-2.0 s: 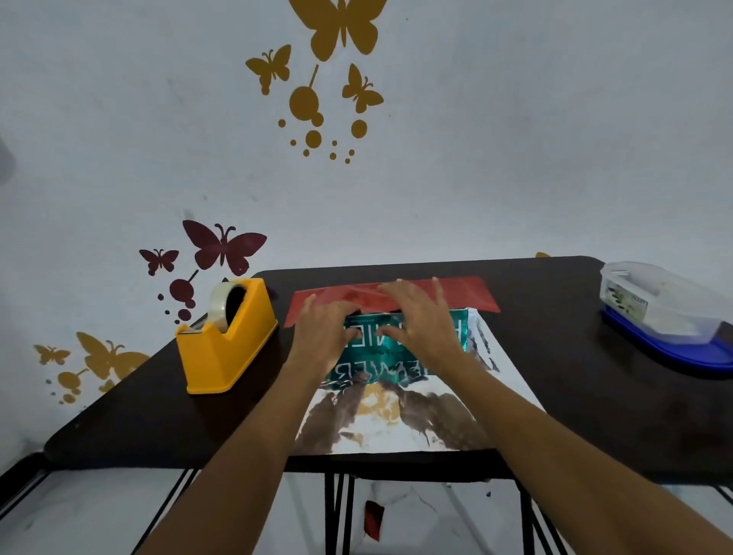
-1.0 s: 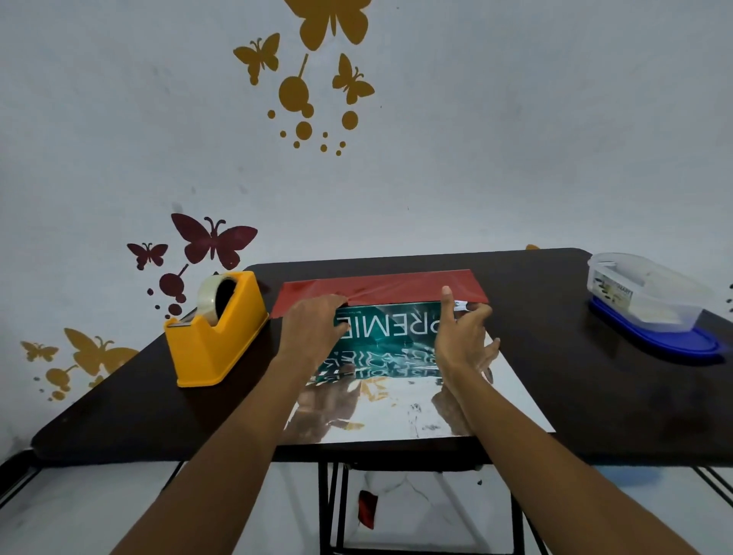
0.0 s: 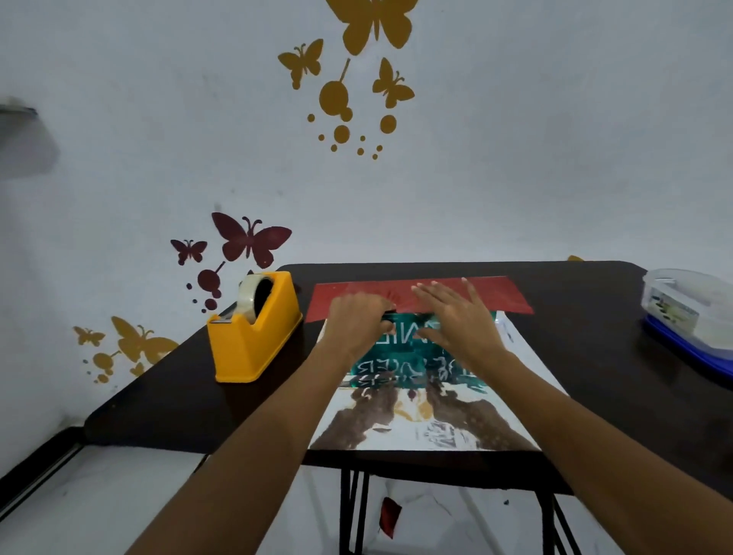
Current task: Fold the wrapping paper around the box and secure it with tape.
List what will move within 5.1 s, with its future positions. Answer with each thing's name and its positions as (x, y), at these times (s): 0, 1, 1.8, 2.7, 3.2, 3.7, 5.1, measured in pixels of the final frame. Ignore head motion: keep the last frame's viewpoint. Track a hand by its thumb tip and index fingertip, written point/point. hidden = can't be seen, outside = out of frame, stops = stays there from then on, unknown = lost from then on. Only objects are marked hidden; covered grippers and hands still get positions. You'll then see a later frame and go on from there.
red and silver foil wrapping paper: (415, 383) (409, 383) (417, 377) (427, 372) (427, 372) (425, 374) (423, 377)
piece of clear tape: hidden hidden hidden hidden (230, 298) (228, 300) (208, 351)
left hand: (399, 318)/(393, 302) (384, 324)/(388, 300) (393, 320)/(397, 296) (238, 318)/(221, 321) (232, 296)/(225, 305) (227, 303)/(224, 305) (211, 350)/(208, 355)
right hand: (413, 326)/(412, 280) (407, 321)/(403, 292) (407, 321)/(404, 290) (407, 322)/(407, 293) stops

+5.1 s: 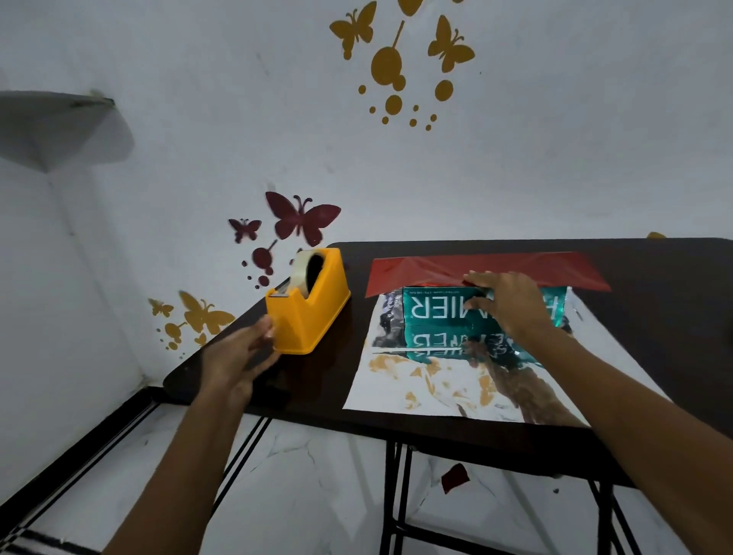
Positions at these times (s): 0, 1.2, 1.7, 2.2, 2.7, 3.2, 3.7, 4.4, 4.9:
piece of clear tape: (270, 320) (445, 282) (447, 286) (442, 287) (445, 277) (444, 290) hidden hidden hidden
left hand: (274, 319)/(270, 324) (442, 284)/(445, 286) (448, 291)/(445, 295) (447, 289)/(434, 316) (453, 269)/(446, 297) (447, 292)/(443, 304) (442, 313)/(422, 327) (419, 240)/(403, 220) (303, 279)/(284, 290)
right hand: (463, 304)/(466, 274) (469, 296)/(469, 266) (467, 297)/(469, 266) (468, 297)/(467, 266) (468, 300)/(469, 267) (467, 299)/(467, 268) (467, 302)/(466, 270) (466, 302)/(463, 264) (336, 321)/(351, 292)

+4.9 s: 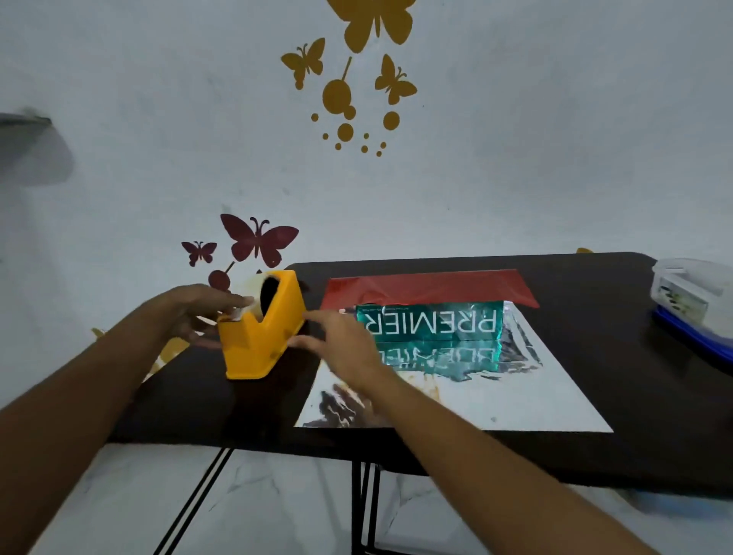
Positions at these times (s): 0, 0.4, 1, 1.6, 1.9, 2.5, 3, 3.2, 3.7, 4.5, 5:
piece of clear tape: hidden hidden (231, 327) (226, 350) (328, 316) (480, 302) (466, 291) (479, 288) (472, 292) (471, 296) (468, 307)
left hand: (252, 304)/(234, 316) (244, 303)/(238, 307) (232, 329)/(235, 340) (230, 345)/(231, 351) (325, 315)/(330, 318) (485, 310)/(477, 311) (473, 294)/(470, 305) (485, 286)/(483, 296) (474, 291)/(476, 304) (473, 294)/(477, 311) (472, 313)/(461, 328)
right hand: (284, 344)/(301, 314) (240, 320)/(252, 310) (238, 335)/(254, 313) (244, 336)/(257, 312) (331, 273)/(317, 305) (474, 292)/(472, 295) (484, 287)/(479, 265) (486, 298)/(476, 283) stops

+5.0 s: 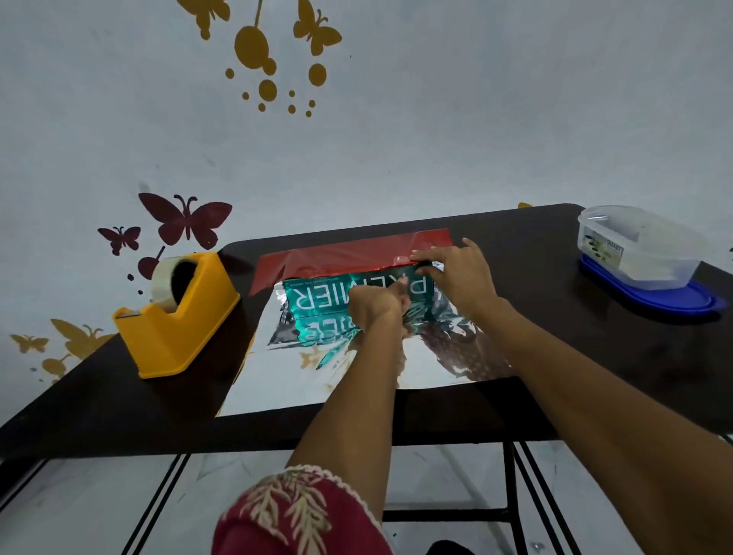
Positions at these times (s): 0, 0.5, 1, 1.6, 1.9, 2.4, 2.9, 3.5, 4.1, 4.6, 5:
red and silver foil wrapping paper: (355, 341) (359, 338) (367, 333) (365, 324) (367, 326) (361, 268) (349, 264) (384, 278) (376, 279) (370, 277) (369, 278)
left hand: (405, 280)/(395, 296) (404, 265)/(404, 251) (391, 353)/(394, 330) (362, 273)/(362, 283) (344, 299)/(338, 267) (315, 236)/(312, 242) (317, 254)/(311, 253) (406, 266)/(378, 278) (356, 294)/(350, 265) (355, 299)/(357, 245) (353, 298)/(356, 265)
right hand: (417, 264)/(412, 250) (420, 263)/(411, 250) (420, 267)/(412, 236) (373, 329)/(387, 308) (429, 258)/(425, 249) (407, 225)/(428, 234) (398, 193)/(411, 183) (344, 233)/(369, 265) (377, 286)/(368, 257) (392, 289)/(385, 254) (367, 293)/(369, 229)

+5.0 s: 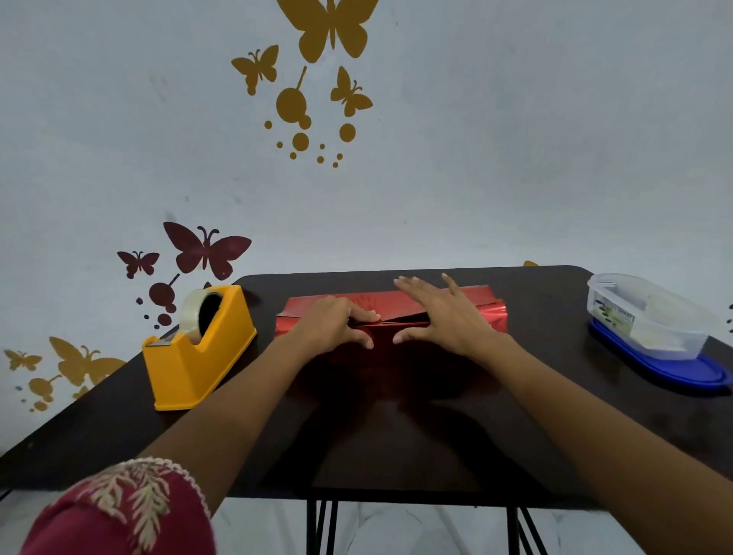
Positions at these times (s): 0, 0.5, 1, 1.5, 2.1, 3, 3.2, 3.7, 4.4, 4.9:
right hand: (390, 340)/(394, 277) (460, 305)/(465, 298) (464, 283)/(481, 296) (448, 297)/(463, 310) (463, 289)/(480, 300) (380, 340)/(374, 303) (378, 343)/(379, 298) (385, 337)/(390, 303) (383, 336)/(384, 297) (379, 337)/(376, 305)

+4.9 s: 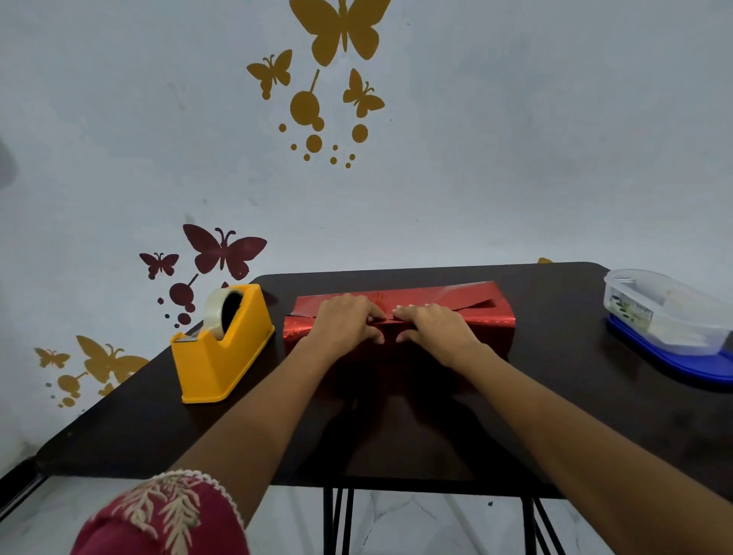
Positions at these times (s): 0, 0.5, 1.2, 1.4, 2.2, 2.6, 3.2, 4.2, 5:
piece of clear tape: hidden hidden hidden (196, 324) (179, 331) (183, 346) (219, 342) (335, 307) (386, 294)
left hand: (386, 334)/(385, 307) (329, 278)/(322, 277) (212, 331)/(195, 334) (201, 327)/(195, 331) (183, 315)/(186, 317) (184, 346)/(183, 349) (224, 340)/(225, 343) (339, 306)/(337, 308) (388, 293)/(386, 296)

